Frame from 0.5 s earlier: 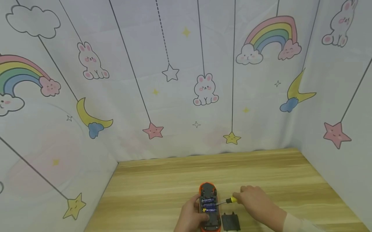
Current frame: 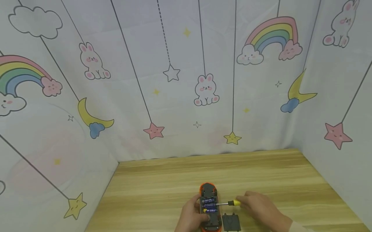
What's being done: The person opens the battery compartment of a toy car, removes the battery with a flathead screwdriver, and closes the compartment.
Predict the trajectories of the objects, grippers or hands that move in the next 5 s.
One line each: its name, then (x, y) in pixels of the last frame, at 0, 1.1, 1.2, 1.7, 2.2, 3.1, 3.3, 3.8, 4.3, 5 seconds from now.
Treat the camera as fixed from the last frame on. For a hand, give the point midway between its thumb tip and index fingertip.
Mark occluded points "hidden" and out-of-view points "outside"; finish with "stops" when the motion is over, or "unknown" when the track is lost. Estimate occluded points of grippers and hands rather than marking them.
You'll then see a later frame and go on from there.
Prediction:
yellow-handled screwdriver: (236, 202) (230, 205) (228, 204) hidden hidden (235, 205) (237, 206) (236, 205) (239, 209) (246, 205)
right hand: (233, 200) (232, 202) (231, 201) (222, 202) (219, 203) (235, 206) (235, 207) (235, 207) (238, 209) (244, 207)

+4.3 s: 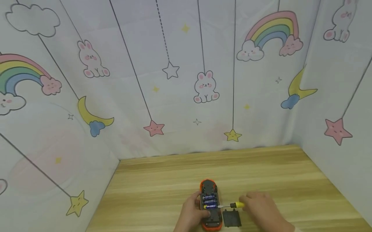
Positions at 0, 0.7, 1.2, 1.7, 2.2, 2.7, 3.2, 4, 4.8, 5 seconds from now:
yellow-handled screwdriver: (239, 205) (243, 204) (247, 204) (256, 203) (261, 199) (261, 201) stops
right hand: (237, 205) (243, 203) (248, 205) (255, 202) (261, 201) (261, 202) (260, 202) (237, 190) (211, 202) (211, 202)

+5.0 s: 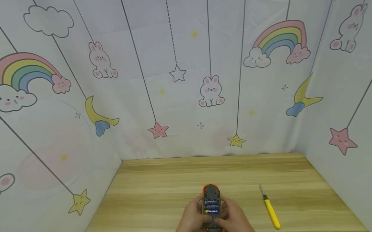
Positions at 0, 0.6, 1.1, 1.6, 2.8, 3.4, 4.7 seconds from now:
left hand: (205, 205) (206, 207) (211, 212) (210, 212) (206, 211) stops
right hand: (213, 206) (213, 206) (213, 206) (219, 198) (220, 191) (222, 193) (211, 201)

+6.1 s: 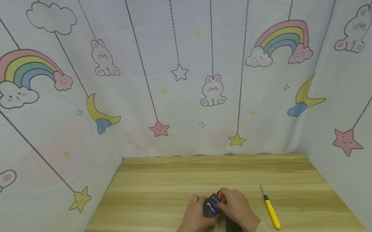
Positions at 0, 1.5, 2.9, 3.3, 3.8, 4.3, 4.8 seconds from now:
dark blue battery: (214, 200) (215, 201) hidden hidden (219, 198) (223, 197) (231, 195)
right hand: (214, 201) (215, 201) (212, 200) (213, 202) (215, 199) (220, 198) (227, 194)

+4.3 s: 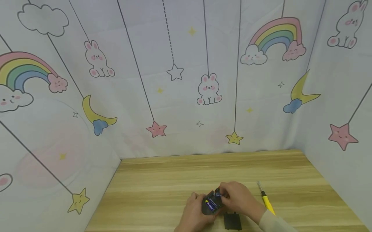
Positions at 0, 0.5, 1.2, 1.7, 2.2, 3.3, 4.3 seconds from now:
dark blue battery: (220, 195) (229, 192) (242, 193) (246, 197) (246, 199) (245, 199) hidden
right hand: (218, 195) (225, 192) (237, 193) (241, 197) (242, 199) (241, 198) (227, 198)

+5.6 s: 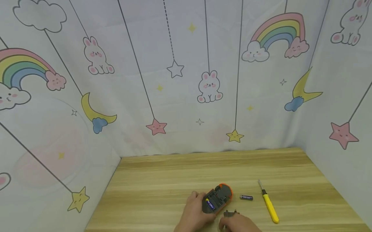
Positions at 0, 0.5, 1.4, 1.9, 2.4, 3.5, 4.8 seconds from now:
dark blue battery: hidden hidden (227, 221) (233, 213) (241, 206) (245, 203) hidden
right hand: (216, 231) outside (221, 225) (227, 215) (235, 207) (238, 204) (230, 195)

